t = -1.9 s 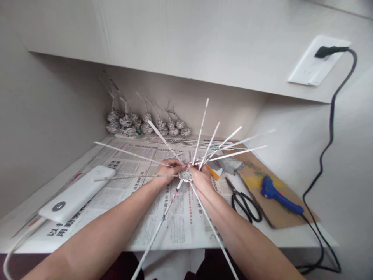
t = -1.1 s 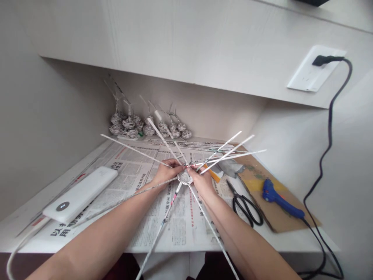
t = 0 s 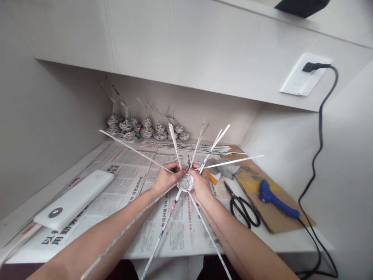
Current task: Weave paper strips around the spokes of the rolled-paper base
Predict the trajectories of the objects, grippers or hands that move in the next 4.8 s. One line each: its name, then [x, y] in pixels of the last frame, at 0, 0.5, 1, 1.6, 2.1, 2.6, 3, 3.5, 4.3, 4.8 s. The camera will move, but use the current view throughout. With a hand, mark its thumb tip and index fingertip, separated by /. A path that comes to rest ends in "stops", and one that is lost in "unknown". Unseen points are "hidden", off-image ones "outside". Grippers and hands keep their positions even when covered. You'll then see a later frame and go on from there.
left hand: [187, 171]/[186, 169] [188, 172]/[187, 170] [187, 172]/[187, 171] [186, 173]/[187, 171] [185, 170]/[184, 169] [185, 171]/[183, 169] [187, 172]/[184, 171] [185, 167]/[180, 174] [183, 170]/[183, 164] [183, 173]/[180, 172]
right hand: [189, 167]/[191, 164] [191, 165]/[192, 164] [190, 169]/[190, 166] [187, 167]/[189, 164] [189, 166]/[192, 167] [187, 168]/[189, 167] [188, 168]/[191, 166] [185, 169]/[187, 168] [189, 168]/[190, 168] [185, 171]/[186, 170]

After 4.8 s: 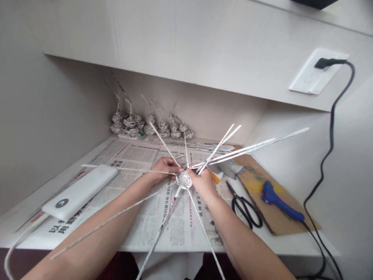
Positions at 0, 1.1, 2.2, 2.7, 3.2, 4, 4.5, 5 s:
left hand: [185, 170]/[182, 169] [185, 167]/[184, 166] [188, 167]/[187, 168] [188, 165]/[182, 166] [186, 163]/[181, 164] [188, 171]/[184, 165] [187, 161]/[186, 167] [187, 170]/[184, 166]

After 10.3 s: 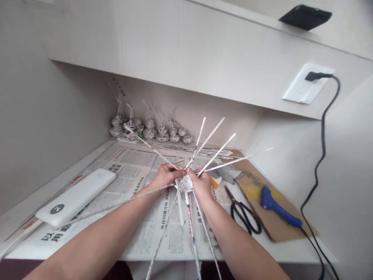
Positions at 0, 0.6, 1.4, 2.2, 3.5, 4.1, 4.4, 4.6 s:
woven rolled-paper base with long spokes: [185, 183] [187, 184] [186, 182] [185, 183] [183, 177] [177, 169] [175, 167] [175, 166]
left hand: [187, 172]/[184, 170] [189, 174]/[186, 172] [188, 176]/[186, 171] [187, 174]/[185, 174] [185, 170]/[179, 172] [179, 162]/[174, 162] stops
right hand: [188, 168]/[191, 174] [190, 169]/[193, 170] [191, 173]/[193, 169] [188, 174]/[188, 173] [191, 167]/[190, 167] [187, 171]/[186, 172] [190, 168]/[185, 168] [196, 164]/[194, 162]

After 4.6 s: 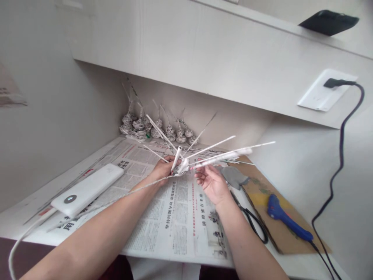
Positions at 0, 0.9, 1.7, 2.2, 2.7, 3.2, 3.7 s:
woven rolled-paper base with long spokes: [181, 166] [192, 182] [192, 185] [190, 190] [188, 185] [187, 186] [190, 187]
left hand: [184, 161]/[178, 161] [192, 172]/[188, 174] [190, 179]/[190, 172] [192, 181]/[188, 175] [190, 175]/[188, 172] [189, 177]/[187, 174] [192, 178]/[189, 174]
right hand: [203, 166]/[200, 164] [193, 170]/[193, 172] [193, 173]/[195, 174] [189, 178]/[191, 177] [191, 174]/[193, 177] [191, 176]/[191, 178] [194, 174]/[194, 176]

